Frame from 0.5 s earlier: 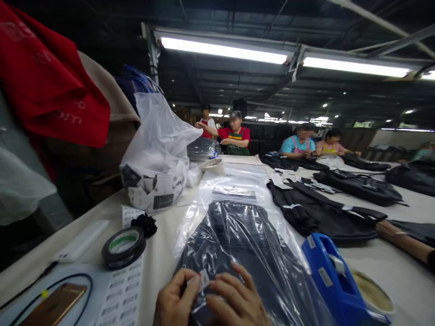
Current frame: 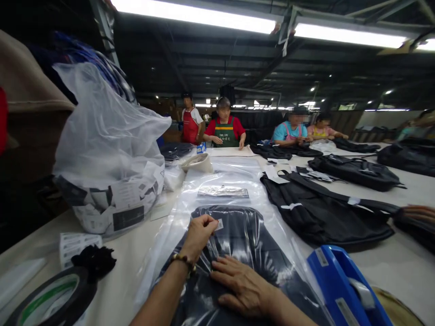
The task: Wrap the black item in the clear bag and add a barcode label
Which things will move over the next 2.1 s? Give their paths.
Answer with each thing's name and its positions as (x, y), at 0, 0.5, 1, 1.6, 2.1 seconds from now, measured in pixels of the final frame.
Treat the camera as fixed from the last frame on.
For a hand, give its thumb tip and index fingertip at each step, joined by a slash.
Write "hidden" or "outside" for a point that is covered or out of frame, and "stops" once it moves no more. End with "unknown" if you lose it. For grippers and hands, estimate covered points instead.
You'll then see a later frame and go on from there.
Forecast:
small white barcode label: (218, 224) (233, 236) (234, 237) stops
left hand: (219, 221)/(216, 229) (232, 233)/(230, 240) (232, 234)/(231, 241) (231, 238)/(232, 244) (231, 238)/(232, 244)
right hand: (220, 303)/(210, 274) (220, 304)/(211, 276) (219, 303)/(212, 275) (219, 281)/(209, 269) (219, 277)/(212, 268)

